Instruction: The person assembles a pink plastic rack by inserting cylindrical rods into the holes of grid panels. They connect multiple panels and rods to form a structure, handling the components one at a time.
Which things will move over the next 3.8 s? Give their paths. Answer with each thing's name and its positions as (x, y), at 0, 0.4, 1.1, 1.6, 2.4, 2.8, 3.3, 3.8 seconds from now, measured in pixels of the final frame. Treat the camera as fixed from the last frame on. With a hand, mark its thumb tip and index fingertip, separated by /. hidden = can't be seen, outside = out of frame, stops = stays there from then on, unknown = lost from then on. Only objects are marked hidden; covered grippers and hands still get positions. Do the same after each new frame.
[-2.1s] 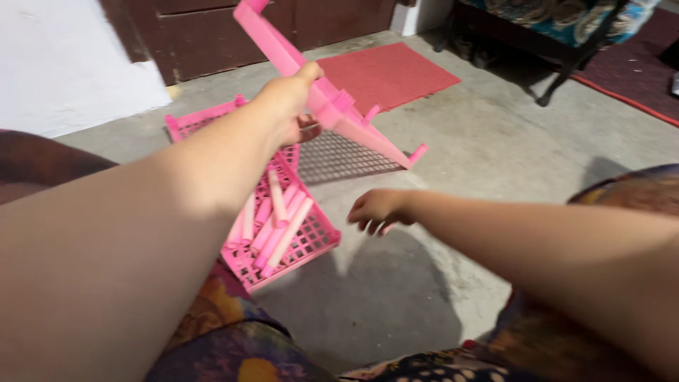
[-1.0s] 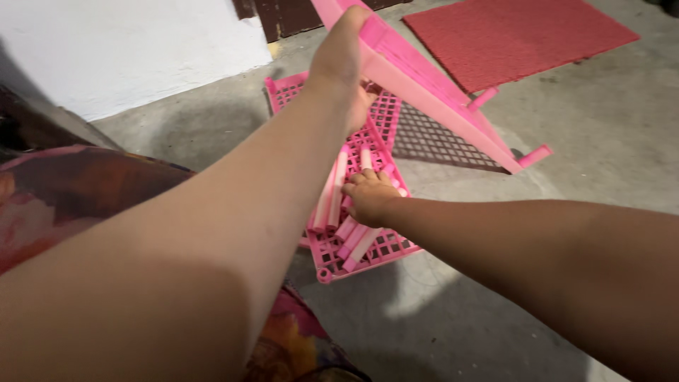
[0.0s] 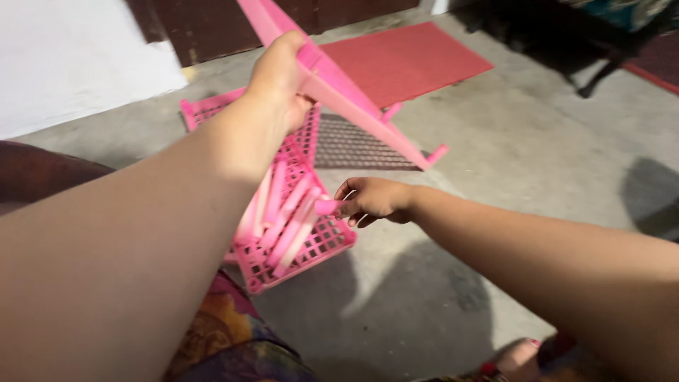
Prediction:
pink grid panel with legs: (342, 89) (374, 51) (515, 34) (519, 42) (491, 45) (488, 41) (497, 34) (504, 33)
short pink plastic leg: (331, 207) (458, 146) (562, 162) (571, 165) (554, 136) (559, 135) (550, 129) (549, 128)
left hand: (299, 36)/(310, 44) (363, 22)/(368, 19) (509, 54)/(477, 52) (480, 47)/(475, 62) (462, 32)/(463, 51) (461, 28)/(458, 45) (470, 27)/(467, 47) (476, 26)/(472, 45)
right hand: (338, 213)/(337, 204) (457, 163)/(444, 148) (517, 165)/(510, 167) (517, 144)/(517, 168) (503, 152)/(512, 114) (500, 148)/(500, 126) (495, 148)/(501, 123) (491, 139)/(496, 125)

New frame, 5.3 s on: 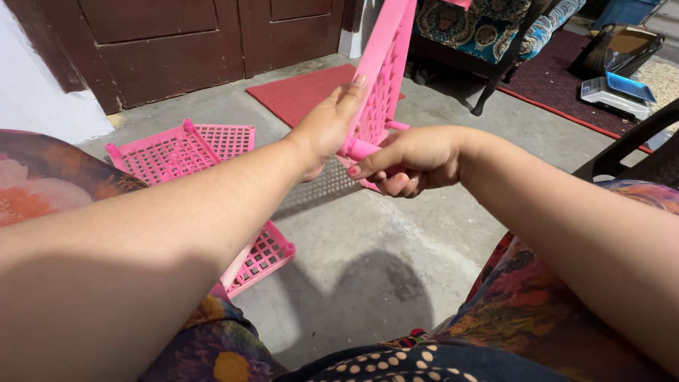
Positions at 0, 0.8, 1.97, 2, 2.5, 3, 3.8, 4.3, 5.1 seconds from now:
pink grid panel with legs: (382, 85) (380, 78) (384, 83) (384, 83) (384, 83) (386, 83) (383, 81) (379, 81) (330, 88)
short pink plastic leg: (370, 154) (365, 149) (366, 154) (366, 154) (370, 154) (371, 155) (367, 159) (378, 158) (363, 113)
left hand: (359, 75)/(375, 87) (356, 71)/(372, 86) (357, 78)/(369, 89) (357, 77)/(371, 88) (361, 78)/(370, 85) (361, 80)/(371, 88) (360, 83)/(374, 91) (357, 78)/(370, 86) (317, 61)/(321, 74)
right hand: (349, 178)/(372, 186) (346, 173)/(376, 175) (353, 182)/(380, 186) (352, 182)/(378, 186) (353, 183)/(381, 186) (353, 185)/(380, 187) (351, 191)/(375, 191) (358, 147)/(371, 175) (447, 40)/(428, 55)

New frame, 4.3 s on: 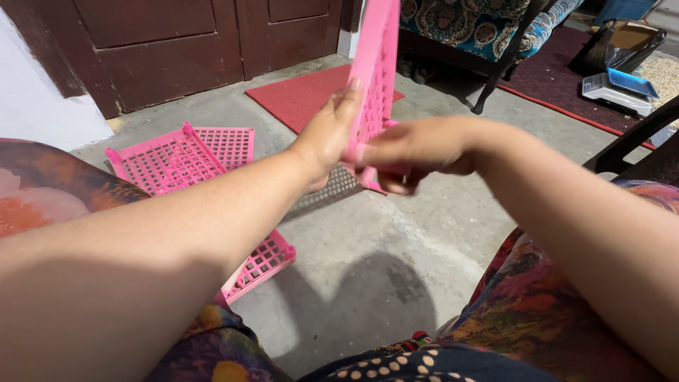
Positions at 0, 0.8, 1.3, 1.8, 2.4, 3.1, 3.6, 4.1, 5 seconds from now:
pink grid panel with legs: (377, 80) (326, 88) (357, 74) (377, 77) (379, 79) (372, 80) (341, 89) (355, 82) (392, 86)
short pink plastic leg: (377, 159) (361, 112) (361, 138) (356, 151) (358, 154) (365, 149) (372, 120) (384, 129) (370, 156)
left hand: (354, 78)/(368, 85) (312, 60)/(317, 74) (331, 61)/(350, 79) (345, 71)/(362, 90) (346, 78)/(363, 95) (341, 72)/(360, 96) (326, 63)/(331, 76) (335, 64)/(344, 73) (359, 77)/(369, 95)
right hand: (356, 149)/(370, 176) (445, 36)/(426, 52) (350, 114)/(345, 145) (343, 162)/(375, 169) (341, 170)/(374, 175) (351, 124)/(350, 157) (464, 23)/(447, 40) (425, 39)/(409, 48) (352, 169)/(376, 182)

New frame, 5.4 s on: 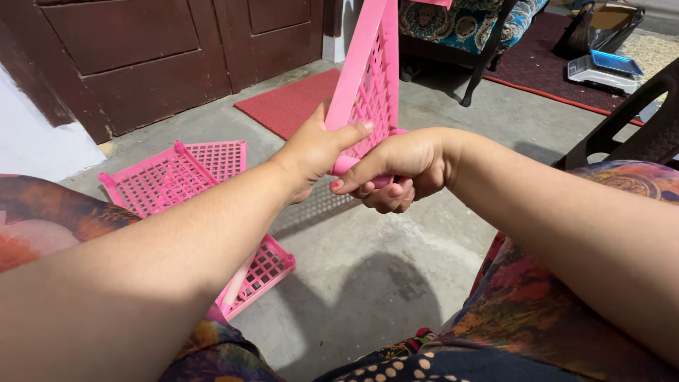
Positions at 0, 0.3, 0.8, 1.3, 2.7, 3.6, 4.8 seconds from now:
pink grid panel with legs: (371, 87) (375, 88) (371, 90) (377, 88) (338, 85) (334, 85) (360, 139)
short pink plastic leg: (359, 170) (351, 170) (360, 173) (361, 173) (361, 133) (353, 139) (327, 227)
left hand: (368, 123)/(366, 103) (363, 134)/(362, 105) (364, 140)/(369, 111) (362, 143)/(366, 108) (345, 85)/(343, 83) (340, 87)/(350, 93) (357, 204)/(357, 155)
right hand: (339, 192)/(373, 186) (339, 201)/(365, 198) (348, 201)/(380, 186) (342, 190)/(365, 199) (374, 78)/(353, 89) (336, 111)/(348, 142) (432, 119)/(416, 148)

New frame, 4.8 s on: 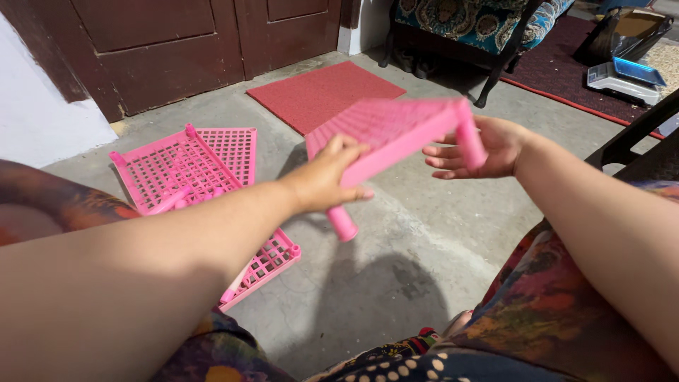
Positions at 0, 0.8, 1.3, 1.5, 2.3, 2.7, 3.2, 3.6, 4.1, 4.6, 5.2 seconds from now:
pink grid panel with legs: (377, 133) (349, 216) (347, 216) (350, 215) (350, 215) (350, 215) (350, 215) (350, 215) (350, 215) (350, 215) (354, 211)
short pink plastic leg: (342, 223) (311, 319) (311, 316) (313, 315) (313, 315) (313, 315) (313, 315) (313, 315) (313, 315) (314, 311) (316, 308)
long pale pink rod: (239, 278) (239, 278) (261, 226) (259, 226) (275, 215) (293, 225) (332, 215) (380, 201) (381, 223) (371, 239) (376, 223)
left hand: (369, 200)/(371, 150) (255, 260)/(251, 252) (249, 291)/(244, 278) (248, 285)/(243, 274) (272, 267)/(265, 266) (276, 257)/(270, 241) (292, 240)/(311, 228) (334, 228)/(357, 196) (291, 297)/(279, 266) (319, 321)/(315, 315) (327, 300)/(326, 299)
right hand: (450, 116)/(431, 146) (393, 260)/(402, 257) (396, 264)/(401, 264) (391, 262)/(396, 256) (643, 280)/(664, 282) (648, 298)/(664, 294) (566, 155)/(576, 135) (396, 202)/(386, 177) (393, 235)/(403, 236) (385, 255)/(401, 259) (385, 243)/(400, 246)

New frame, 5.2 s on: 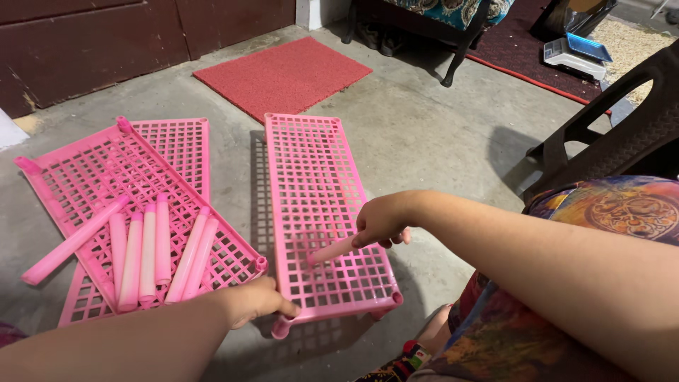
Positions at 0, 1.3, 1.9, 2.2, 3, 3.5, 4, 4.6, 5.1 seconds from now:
pink grid panel with legs: (320, 210) (332, 188) (301, 155) (294, 147) (294, 149) (292, 147) (287, 148) (286, 151) (283, 152)
short pink plastic leg: (281, 328) (247, 252) (212, 91) (215, 52) (199, 56) (196, 58) (199, 54) (200, 61) (194, 53)
long pale pink rod: (346, 246) (356, 213) (359, 139) (353, 136) (334, 100) (333, 105) (340, 137) (336, 142) (329, 140)
left hand: (295, 310)/(294, 306) (266, 272)/(252, 247) (230, 72)/(248, 97) (223, 24)/(222, 34) (203, 25)/(193, 35) (199, 27)/(190, 39) (215, 27)/(215, 44) (222, 26)/(232, 57) (217, 22)/(221, 50)
right hand: (357, 245)/(373, 246) (366, 213)/(382, 213) (374, 142)/(388, 159) (374, 134)/(386, 159) (370, 112)/(373, 133) (355, 127)/(370, 113) (359, 133)/(351, 163) (342, 161)/(372, 188) (336, 150)/(363, 189)

